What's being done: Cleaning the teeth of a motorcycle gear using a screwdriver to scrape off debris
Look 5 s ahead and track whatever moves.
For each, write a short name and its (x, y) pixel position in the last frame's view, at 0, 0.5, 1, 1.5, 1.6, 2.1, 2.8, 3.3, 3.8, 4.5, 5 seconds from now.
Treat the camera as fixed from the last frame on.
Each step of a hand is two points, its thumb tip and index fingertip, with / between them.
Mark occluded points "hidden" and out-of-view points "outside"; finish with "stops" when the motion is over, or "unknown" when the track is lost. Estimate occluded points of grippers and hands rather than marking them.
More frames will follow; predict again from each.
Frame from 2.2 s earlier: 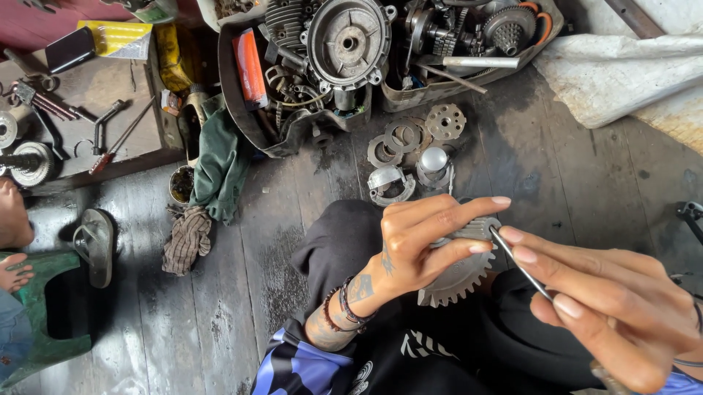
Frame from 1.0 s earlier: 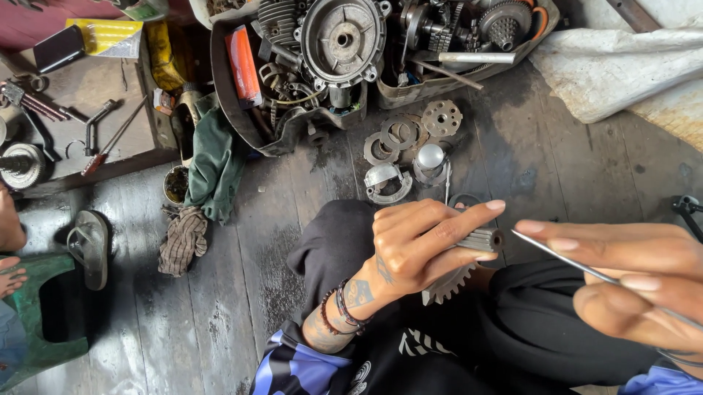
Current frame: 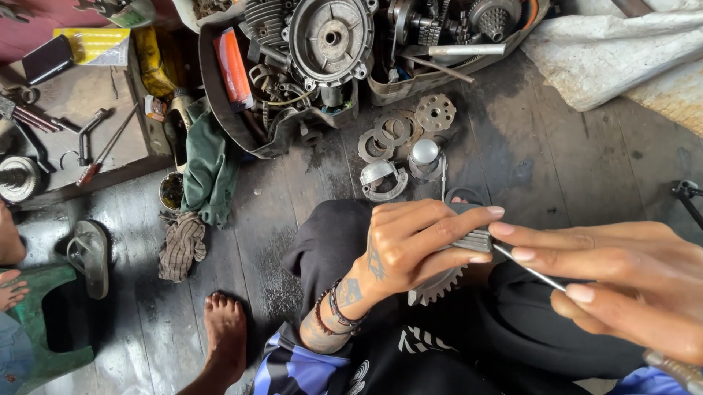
toothed sector gear with splined shaft: (445, 268) (447, 275) (443, 272) (450, 279) (454, 282) (452, 260) (456, 273) (450, 269) (450, 283) (445, 276) (449, 247)
blue-handled screwdriver: (604, 313) (638, 226) (617, 326) (639, 210) (623, 184) (636, 284) (621, 164) (620, 298) (640, 232) (637, 219) (629, 193)
left hand: (489, 250)/(492, 212) (494, 262)/(495, 225) (486, 257)/(490, 219) (497, 266)/(493, 232) (499, 273)/(502, 238) (496, 242)/(502, 203) (501, 261)/(502, 229) (490, 250)/(500, 216) (493, 269)/(501, 234) (490, 259)/(500, 225) (484, 227)/(482, 192)
right hand: (575, 292)/(532, 260) (568, 251)/(588, 227) (567, 286)/(550, 265) (571, 239)/(593, 222) (571, 226)/(585, 215) (560, 250)/(555, 258) (571, 203)/(581, 189) (554, 274)/(570, 269) (572, 247)/(591, 233) (554, 243)/(557, 234) (535, 214)/(538, 204)

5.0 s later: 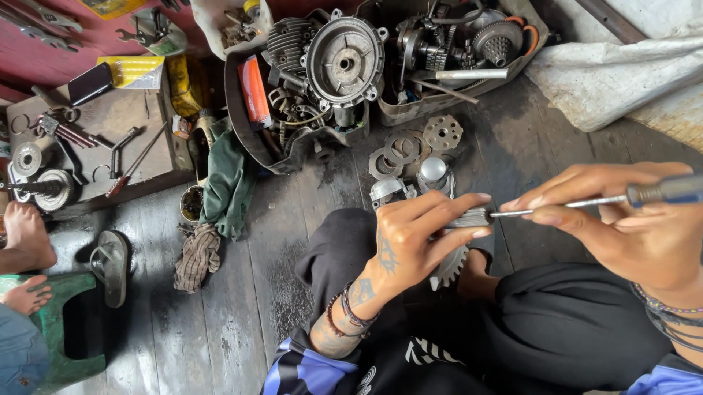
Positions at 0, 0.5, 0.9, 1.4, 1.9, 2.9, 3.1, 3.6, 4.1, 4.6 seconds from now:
toothed sector gear with splined shaft: (453, 250) (455, 253) (460, 258) (459, 259) (461, 263) (462, 266) (462, 267) (462, 261) (460, 264) (459, 256)
blue-handled screwdriver: (617, 199) (626, 213) (625, 196) (627, 212) (634, 235) (631, 231) (641, 254) (612, 257) (644, 240) (594, 295)
left hand: (485, 231)/(482, 199) (487, 236)/(485, 205) (493, 244)/(492, 216) (494, 245)/(492, 215) (493, 247)/(494, 217) (496, 255)/(498, 221) (498, 259)/(499, 222) (499, 249)/(500, 216) (492, 253)/(495, 219) (482, 230)/(483, 203)
right hand: (533, 220)/(534, 209) (532, 232)/(543, 216) (524, 232)/(541, 203) (559, 221)/(550, 217) (550, 242)/(552, 235) (556, 235)/(549, 237) (623, 247)/(594, 244) (524, 242)/(537, 248) (571, 240)/(541, 243) (517, 251)/(511, 239)

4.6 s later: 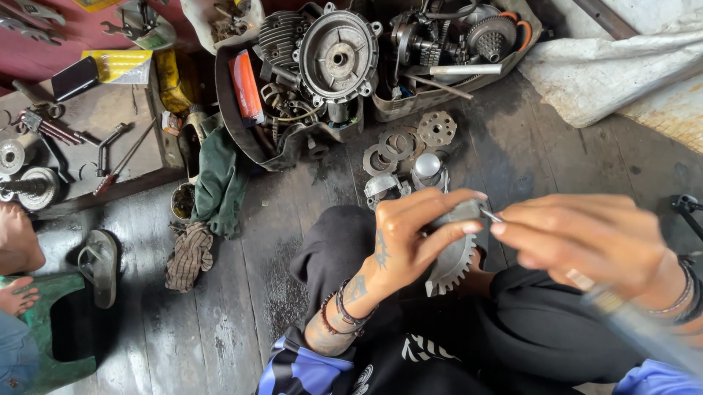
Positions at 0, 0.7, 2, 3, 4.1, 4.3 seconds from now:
toothed sector gear with splined shaft: (454, 250) (455, 246) (452, 264) (452, 262) (458, 271) (454, 270)
blue-handled screwdriver: (588, 287) (639, 257) (601, 311) (627, 278) (563, 156) (610, 204)
left hand: (477, 224)/(478, 197) (478, 245)/(472, 210) (480, 245)/(478, 209) (486, 259)/(483, 220) (493, 271)/(490, 236) (491, 268)/(488, 233)
right hand: (512, 245)/(505, 233) (578, 252)/(551, 246) (510, 251)/(522, 252) (552, 263)/(549, 257) (537, 193)/(524, 230) (580, 217)/(556, 240)

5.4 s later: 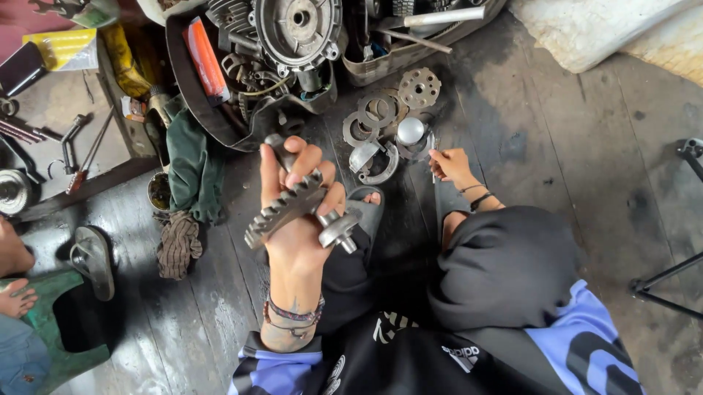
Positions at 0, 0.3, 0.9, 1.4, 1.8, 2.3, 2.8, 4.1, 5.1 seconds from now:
toothed sector gear with splined shaft: (294, 208) (300, 193) (312, 206) (384, 238) (459, 261) (456, 271) (456, 264) (463, 261) (463, 262)
blue-handled screwdriver: (436, 162) (429, 150) (422, 157) hidden hidden hidden hidden hidden hidden
dark toothbrush: hidden hidden (440, 126) (496, 83) (557, 88) (545, 175) (598, 118) (605, 185) (605, 181)
left hand: (259, 148)/(286, 147) (283, 155)/(299, 147) (291, 166)/(308, 153) (353, 175)/(389, 155) (457, 233)/(477, 206) (469, 243)/(471, 210) (479, 246)/(486, 220) (496, 251)/(504, 217) (499, 251)/(506, 214)
right hand: (431, 151)/(433, 165) (426, 148)/(430, 162) (438, 123)/(445, 127) (489, 81)/(504, 74) (554, 110)/(503, 79) (477, 222)/(513, 187) (525, 163)/(562, 137) (566, 139)/(608, 199) (550, 146)/(592, 202)

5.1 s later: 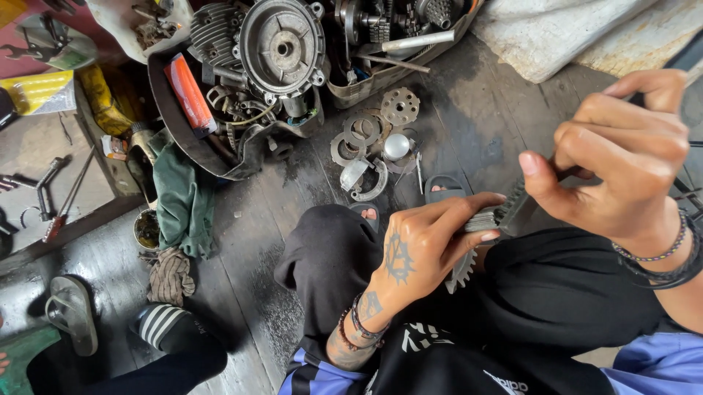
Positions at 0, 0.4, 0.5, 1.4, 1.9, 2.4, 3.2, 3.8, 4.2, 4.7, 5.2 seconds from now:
toothed sector gear with splined shaft: (466, 248) (467, 249) (464, 248) (462, 241) (468, 242) (464, 240) (451, 232) (399, 221) (380, 207) (371, 209) (378, 206)
dark toothbrush: (577, 159) (589, 130) (594, 127) (570, 132) (539, 151) (516, 153) (484, 95) (420, 138) hidden hidden hidden
left hand: (497, 233)/(498, 199) (495, 232)/(492, 196) (493, 230)/(492, 193) (487, 220)/(479, 185) (492, 218)/(486, 186) (480, 216)/(469, 189) (442, 201)/(452, 182) (345, 171)/(380, 161) (356, 175)/(374, 148) (354, 174)/(380, 149) (354, 163)/(391, 167)
right hand: (527, 135)/(568, 179) (524, 131)/(559, 169) (528, 127)/(563, 170) (513, 126)/(545, 163) (500, 133)/(521, 155) (486, 186)/(507, 171) (483, 87)/(473, 82) (415, 151)/(423, 144) (436, 153)/(438, 147) (424, 176)/(429, 179) (426, 177)/(430, 172)

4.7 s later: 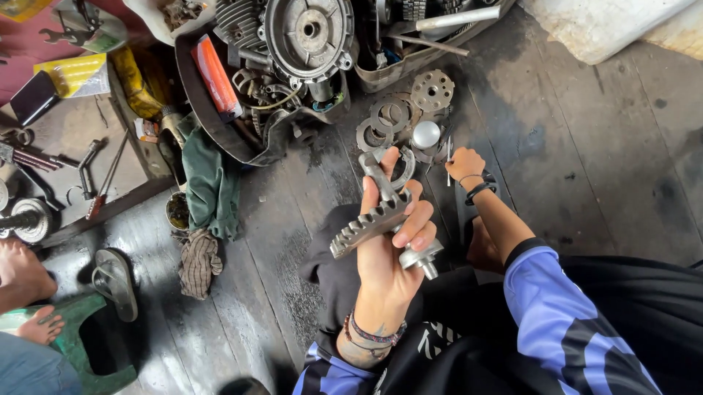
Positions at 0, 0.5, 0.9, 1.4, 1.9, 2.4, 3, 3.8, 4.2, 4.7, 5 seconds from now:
toothed sector gear with splined shaft: (382, 217) (389, 216) (373, 215) (379, 214) (415, 264) (443, 332) (423, 293) (424, 272) (436, 277) (442, 273) (451, 272)
blue-handled screwdriver: hidden (437, 160) (437, 160) (428, 153) (507, 19) (643, 243) hidden (405, 55) (392, 79) (421, 59) (429, 77)
left hand: (365, 179)/(395, 151) (366, 167)/(405, 174) (356, 168)/(391, 179) (364, 184)/(382, 159) (386, 200)/(444, 170) (390, 275)/(513, 256) (390, 235)/(432, 228) (387, 214)/(431, 214) (409, 213)/(452, 213) (422, 213)/(458, 210) (426, 208)/(469, 208)
right hand: (450, 161)/(455, 164) (452, 162)/(457, 157) (445, 144)/(455, 145) (442, 136)/(454, 138) (530, 26)/outside (693, 167)/(699, 140) (468, 33)/(495, 25) (409, 78)/(403, 67) (421, 86)/(414, 84) (447, 48)/(439, 43) (457, 60)/(448, 58)

